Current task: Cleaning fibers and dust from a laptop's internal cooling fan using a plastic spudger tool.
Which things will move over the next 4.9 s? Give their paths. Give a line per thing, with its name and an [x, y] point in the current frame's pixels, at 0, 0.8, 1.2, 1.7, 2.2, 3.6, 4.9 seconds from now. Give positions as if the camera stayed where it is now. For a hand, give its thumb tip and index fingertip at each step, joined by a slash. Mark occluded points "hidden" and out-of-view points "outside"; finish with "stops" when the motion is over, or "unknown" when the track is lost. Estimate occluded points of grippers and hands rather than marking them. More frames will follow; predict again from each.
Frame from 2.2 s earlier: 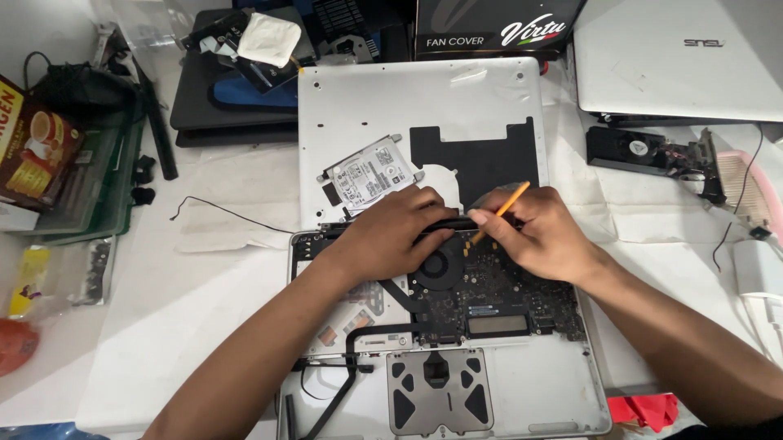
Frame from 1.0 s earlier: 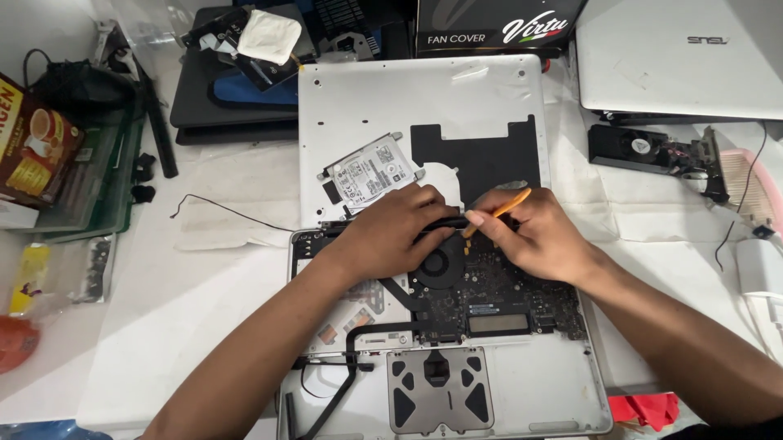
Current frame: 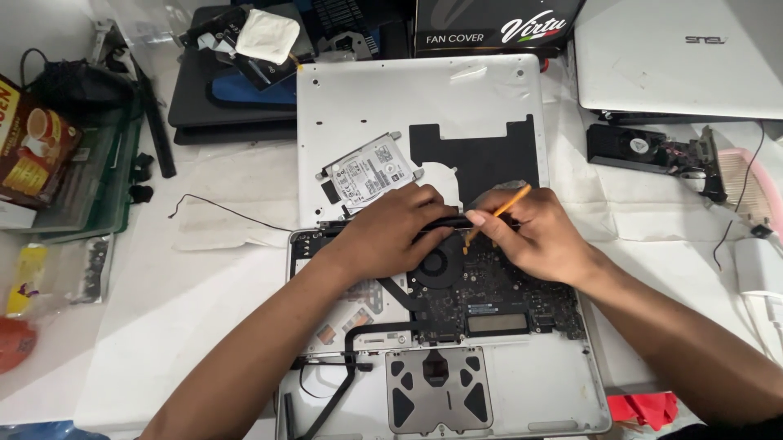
orange plastic spudger tool: [499, 213] [496, 212] [498, 213] [499, 212] [499, 212] [481, 249] [485, 249]
left hand: [447, 233]/[451, 219] [447, 233]/[451, 219] [446, 233]/[450, 219] [447, 233]/[450, 219] [447, 232]/[450, 220] [451, 247]/[459, 231] [453, 246]/[458, 233]
right hand: [468, 209]/[470, 227] [469, 211]/[468, 225] [468, 210]/[469, 227] [470, 212]/[476, 228] [471, 214]/[475, 230] [450, 258]/[457, 272] [457, 251]/[467, 274]

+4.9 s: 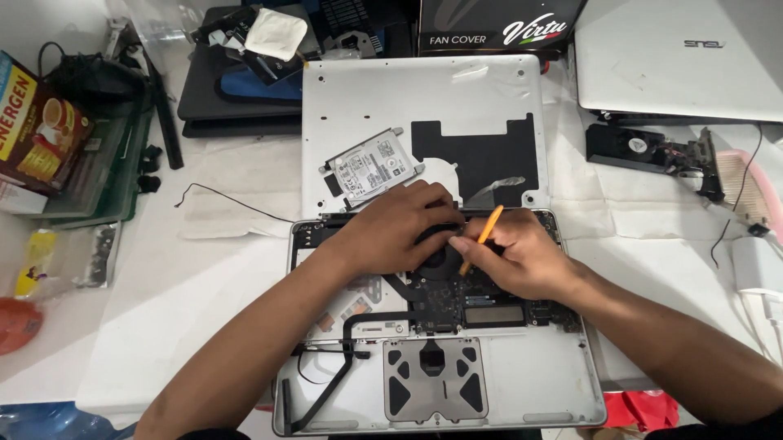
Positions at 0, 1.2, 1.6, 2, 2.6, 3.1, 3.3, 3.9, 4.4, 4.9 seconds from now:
orange plastic spudger tool: [482, 238] [482, 243] [480, 239] [481, 236] [482, 237] [483, 229] [485, 225] [492, 211] [487, 220] [490, 225]
right hand: [455, 240]/[464, 263] [451, 243]/[457, 264] [451, 244]/[456, 262] [451, 236]/[454, 256] [453, 240]/[456, 259] [457, 232]/[459, 249] [458, 229]/[462, 246] [461, 214]/[462, 232] [457, 226]/[461, 233] [458, 237]/[456, 244]

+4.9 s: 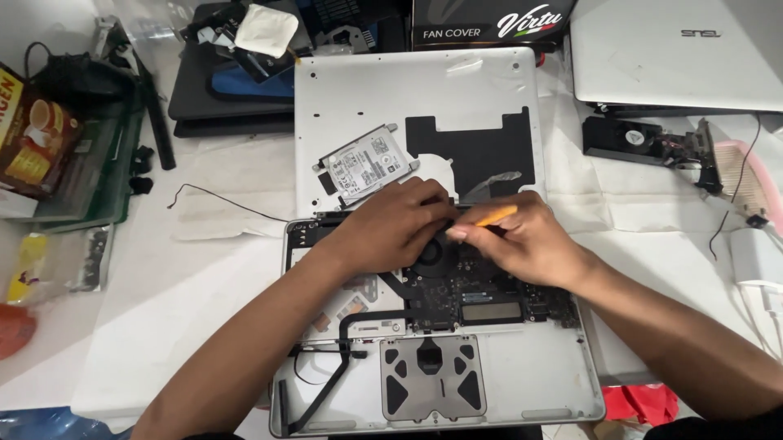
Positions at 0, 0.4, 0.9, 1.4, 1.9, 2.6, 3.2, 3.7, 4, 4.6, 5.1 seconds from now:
orange plastic spudger tool: [486, 221] [482, 229] [483, 238] [485, 230] [483, 234] [486, 218] stops
right hand: [454, 234]/[452, 241] [456, 238]/[456, 256] [451, 238]/[450, 249] [455, 235]/[459, 251] [452, 237]/[451, 250] [458, 221]/[463, 243] [462, 218]/[467, 241] [460, 221]/[471, 242] [458, 215]/[466, 235] [458, 211]/[472, 241] [458, 213]/[475, 243]

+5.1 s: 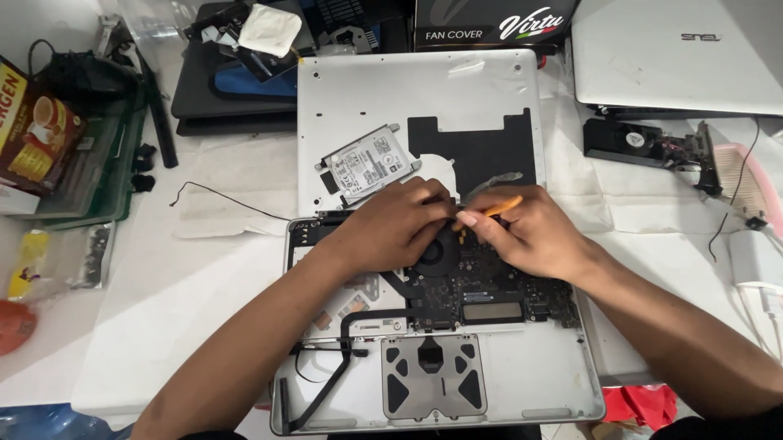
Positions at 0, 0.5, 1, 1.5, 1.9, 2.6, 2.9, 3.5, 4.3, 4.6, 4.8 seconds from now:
right hand: [461, 211]/[478, 242] [462, 209]/[473, 237] [464, 223]/[477, 243] [462, 212]/[471, 237] [463, 214]/[471, 240] [462, 212]/[460, 231] [464, 213]/[453, 224] [464, 201]/[468, 230] stops

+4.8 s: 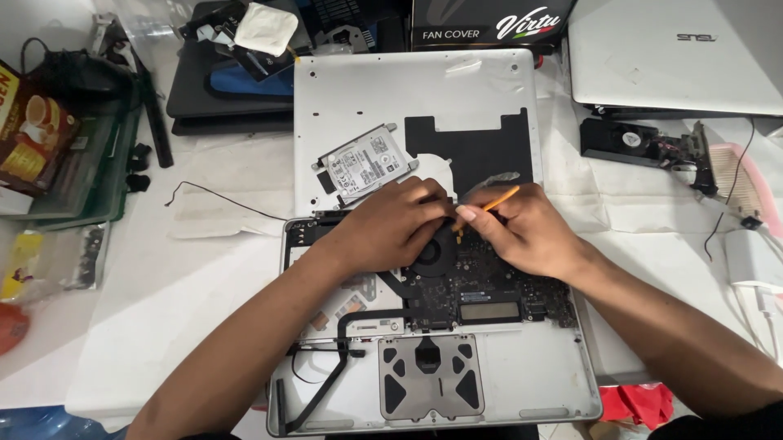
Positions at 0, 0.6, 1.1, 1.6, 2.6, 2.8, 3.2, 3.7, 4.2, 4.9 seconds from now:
orange plastic spudger tool: [487, 208] [484, 210] [486, 210] [491, 215] [493, 198] [515, 164] [502, 177] [500, 181] [498, 182] [497, 198]
right hand: [458, 205]/[464, 232] [458, 206]/[462, 233] [459, 208]/[467, 234] [462, 213]/[469, 239] [473, 194]/[480, 227] [492, 162]/[496, 201] [474, 182]/[481, 207] [472, 187]/[478, 210] [471, 188]/[476, 211] [466, 198]/[463, 212]

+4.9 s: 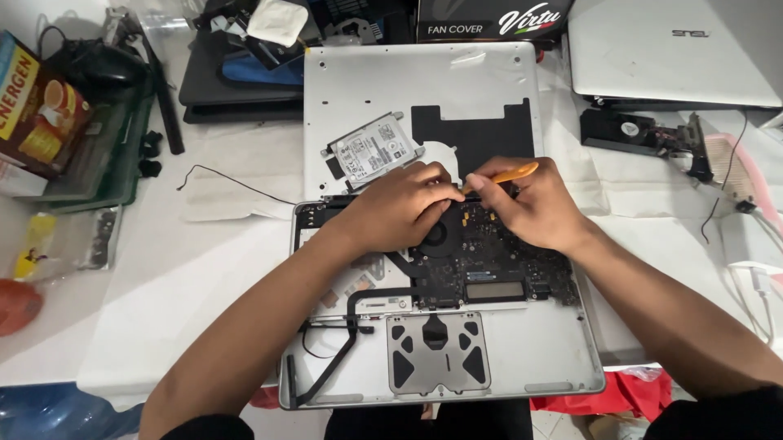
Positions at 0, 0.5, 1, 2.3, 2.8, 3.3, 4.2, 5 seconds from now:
orange plastic spudger tool: [502, 177] [489, 196] [491, 195] [493, 197] [493, 188] [502, 177] [495, 183] [493, 184]
right hand: [472, 177]/[468, 192] [461, 200]/[468, 224] [461, 193]/[464, 218] [463, 197]/[471, 221] [465, 188]/[469, 213] [471, 184]/[472, 207] [469, 182]/[470, 211] [464, 183]/[470, 212]

